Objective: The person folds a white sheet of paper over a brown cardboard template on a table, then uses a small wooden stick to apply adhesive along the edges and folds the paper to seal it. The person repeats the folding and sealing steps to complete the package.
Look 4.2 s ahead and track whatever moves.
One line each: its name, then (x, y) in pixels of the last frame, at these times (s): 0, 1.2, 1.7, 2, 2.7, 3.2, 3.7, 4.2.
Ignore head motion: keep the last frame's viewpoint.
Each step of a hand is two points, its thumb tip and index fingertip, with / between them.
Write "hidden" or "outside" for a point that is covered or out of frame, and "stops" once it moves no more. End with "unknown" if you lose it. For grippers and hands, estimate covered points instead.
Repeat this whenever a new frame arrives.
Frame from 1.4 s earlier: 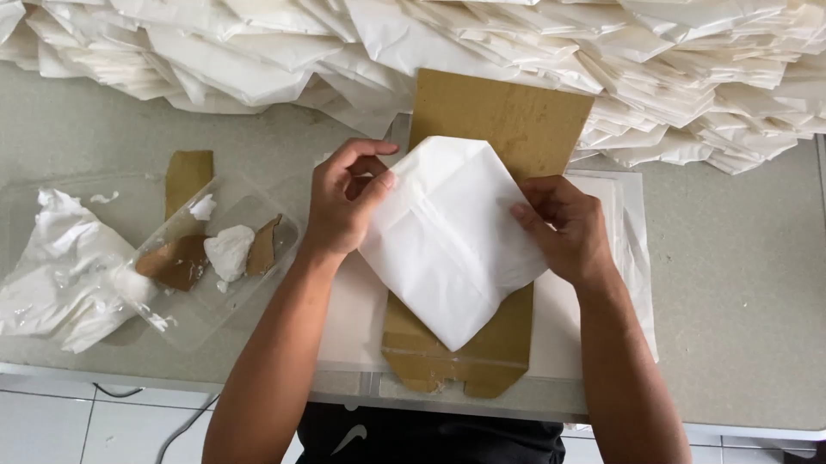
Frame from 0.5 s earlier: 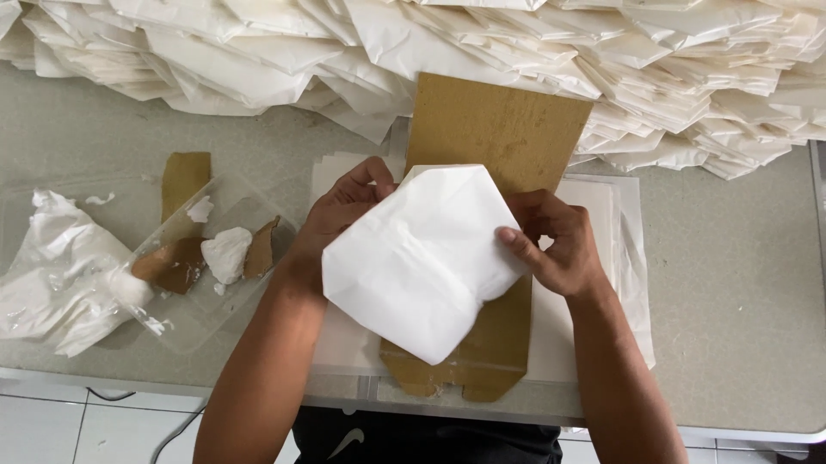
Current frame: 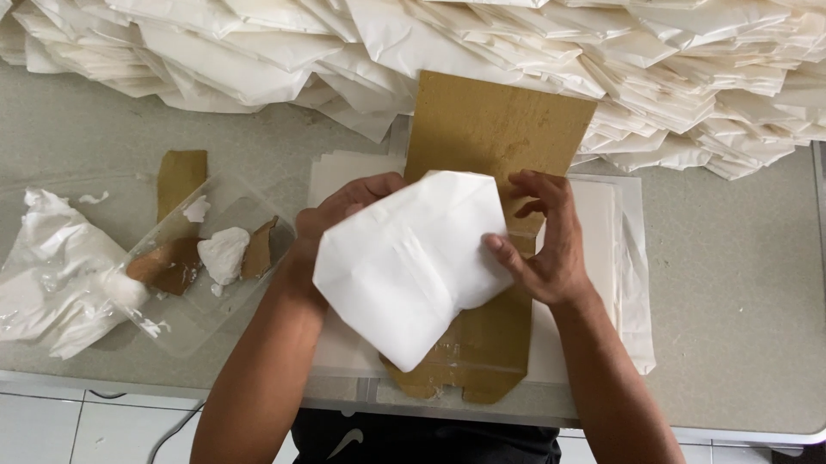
folded white paper bag: (413, 264) (507, 293) (486, 279) (462, 282) (443, 271) (425, 269) (432, 283) (435, 291)
left hand: (364, 217)/(416, 209) (301, 255)/(469, 220) (276, 236)/(432, 178) (347, 158)/(370, 144) (405, 193)/(409, 175) (366, 158)/(401, 172) (390, 181)/(377, 208) (399, 213)/(387, 216)
right hand: (490, 237)/(524, 173) (491, 280)/(544, 267) (534, 242)/(543, 259) (516, 239)/(538, 253) (551, 221)/(532, 193) (503, 227)/(500, 220) (523, 224)/(501, 233) (501, 239)/(510, 221)

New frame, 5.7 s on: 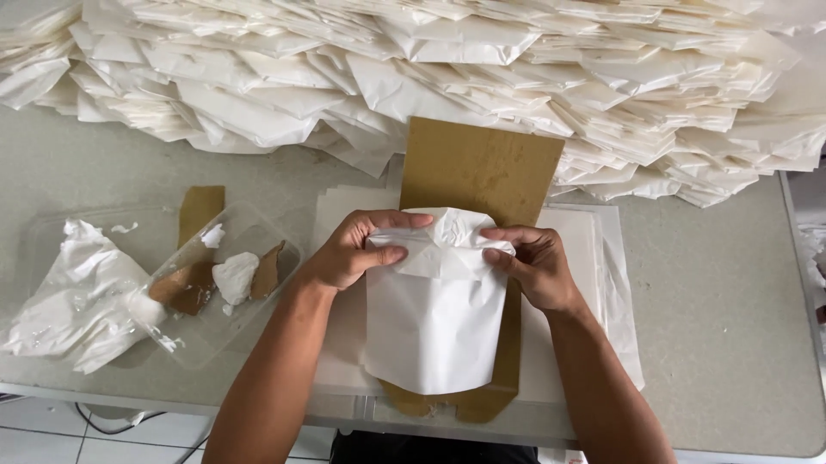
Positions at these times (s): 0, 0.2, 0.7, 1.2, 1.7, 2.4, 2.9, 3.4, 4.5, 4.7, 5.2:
folded white paper bag: (436, 300) (434, 300) (439, 301) (441, 283) (443, 308) (456, 285) (442, 212) (434, 214) (436, 279) (417, 289) (412, 312)
left hand: (407, 251)/(425, 220) (408, 253)/(428, 220) (411, 259)/(437, 225) (397, 285)/(413, 195) (398, 234)/(398, 195) (396, 219)/(403, 202) (342, 192)/(349, 189) (346, 181)/(356, 190) (299, 240)/(347, 209) (272, 223)/(344, 211) (278, 219)/(380, 234)
right hand: (486, 254)/(484, 234) (484, 249)/(478, 225) (445, 242)/(458, 202) (467, 278)/(471, 230) (501, 236)/(496, 229) (491, 255)/(493, 232) (515, 233)/(526, 225) (512, 228)/(517, 229) (502, 327)/(492, 317) (502, 326)/(493, 316) (492, 294)/(486, 290)

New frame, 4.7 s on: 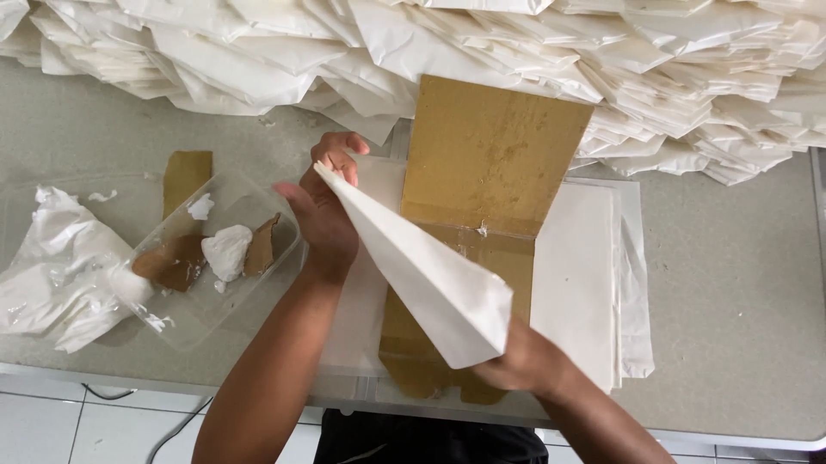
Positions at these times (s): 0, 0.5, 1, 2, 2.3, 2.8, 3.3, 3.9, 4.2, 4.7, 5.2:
folded white paper bag: (426, 273) (418, 296) (414, 269) (356, 215) (362, 232) (477, 224) (472, 230) (483, 238) (486, 228) (494, 346) (524, 365)
left hand: (265, 199)/(347, 187) (273, 195)/(387, 213) (256, 225)/(350, 145) (214, 151)/(297, 143) (242, 156)/(323, 148) (333, 173)/(370, 165) (352, 171)/(403, 155) (412, 192)/(390, 152) (406, 193)/(378, 153) (428, 318)/(430, 324) (475, 341)/(471, 332)
right hand: (514, 313)/(505, 303) (500, 275)/(494, 271) (484, 258)/(481, 256) (407, 310)/(388, 300) (442, 238)/(464, 193) (537, 202)/(581, 214) (550, 234)/(563, 90) (611, 196)/(596, 77) (558, 205)/(561, 153) (542, 297)/(574, 232) (583, 265)/(584, 259)

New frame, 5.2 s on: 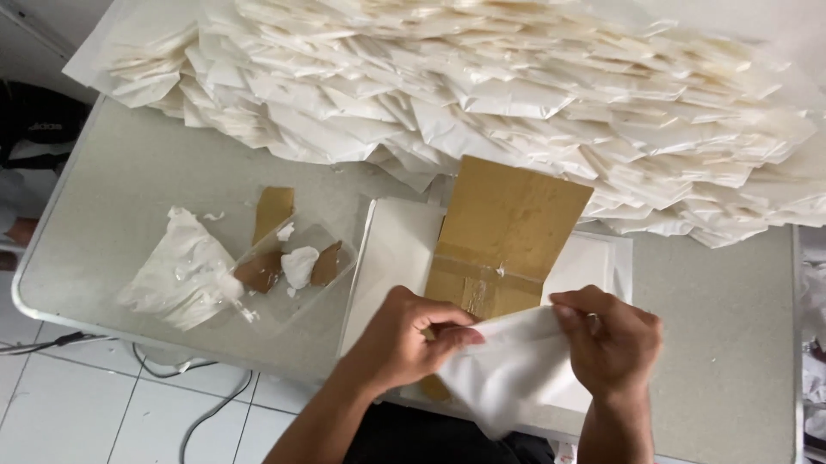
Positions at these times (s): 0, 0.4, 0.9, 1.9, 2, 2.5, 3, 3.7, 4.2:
folded white paper bag: (514, 363) (504, 152) outside outside outside hidden hidden hidden hidden
brown cardboard template: (490, 273) (490, 273) (490, 273) (490, 273) (490, 273) (490, 273) (474, 282) (486, 264) (491, 243)
left hand: (482, 343)/(480, 337) (428, 144)/(427, 162) unknown
right hand: (561, 302)/(562, 297) (566, 169)/(583, 162) outside (497, 208)/(513, 188) (513, 244)/(528, 225) (530, 267)/(567, 239) (534, 265)/(541, 242) (558, 268)/(572, 245) (558, 267)/(575, 245)

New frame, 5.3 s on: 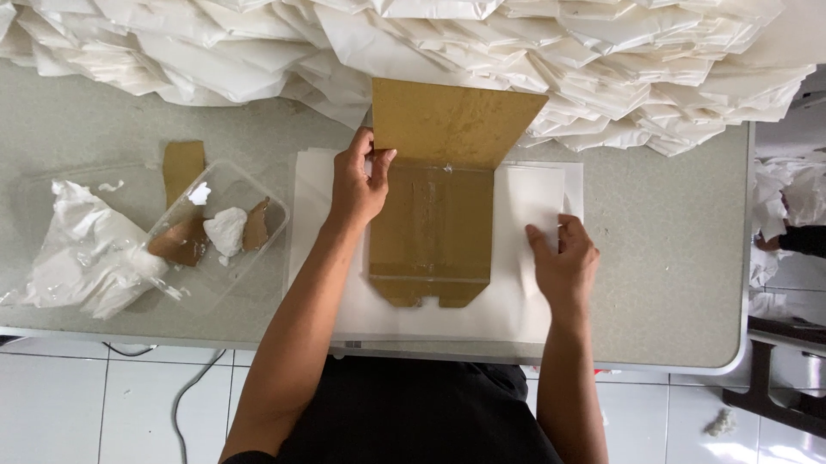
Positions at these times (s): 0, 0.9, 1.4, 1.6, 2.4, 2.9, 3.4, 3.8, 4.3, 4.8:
white paper sheet: (429, 249) (413, 251) stops
left hand: (393, 148)/(384, 149) (393, 149)/(384, 151) (391, 147)/(383, 149) (391, 147)/(383, 151) (381, 152)/(383, 148) (382, 152)/(382, 149) (381, 151)/(380, 150) (380, 150)/(378, 148) (411, 179)/(406, 171) (426, 211)/(429, 202)
right hand: (531, 231)/(553, 221) (464, 237)/(473, 202) (426, 244)/(447, 202) (425, 245)/(442, 205) (428, 255)/(434, 213) (432, 258)/(436, 216) (429, 260)/(433, 217) (428, 259)/(432, 217) (429, 256)/(432, 218) (490, 210)/(496, 212)

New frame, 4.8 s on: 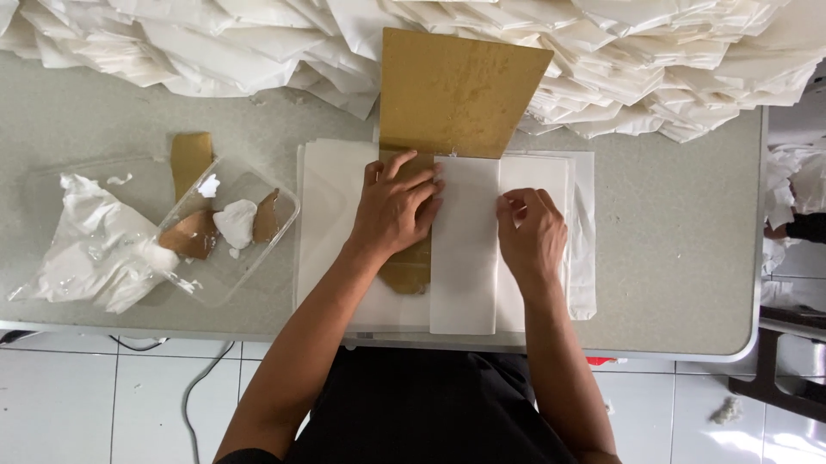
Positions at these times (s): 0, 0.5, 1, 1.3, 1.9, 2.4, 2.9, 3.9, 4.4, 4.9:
left hand: (436, 199)/(438, 190) (437, 200)/(439, 191) (438, 202)/(440, 189) (436, 202)/(437, 192) (435, 202)/(438, 189) (435, 200)/(436, 190) (435, 200)/(438, 189) (376, 192)/(365, 162) (364, 187)/(352, 145) (381, 220)/(342, 179)
right hand: (501, 198)/(506, 199) (504, 167)/(507, 172) (500, 268)/(501, 273) (502, 184)/(505, 188) (492, 275)/(498, 279) (499, 165)/(503, 169) (495, 239)/(501, 243) (479, 147)/(515, 120) (482, 150)/(511, 128) (482, 153)/(501, 133)

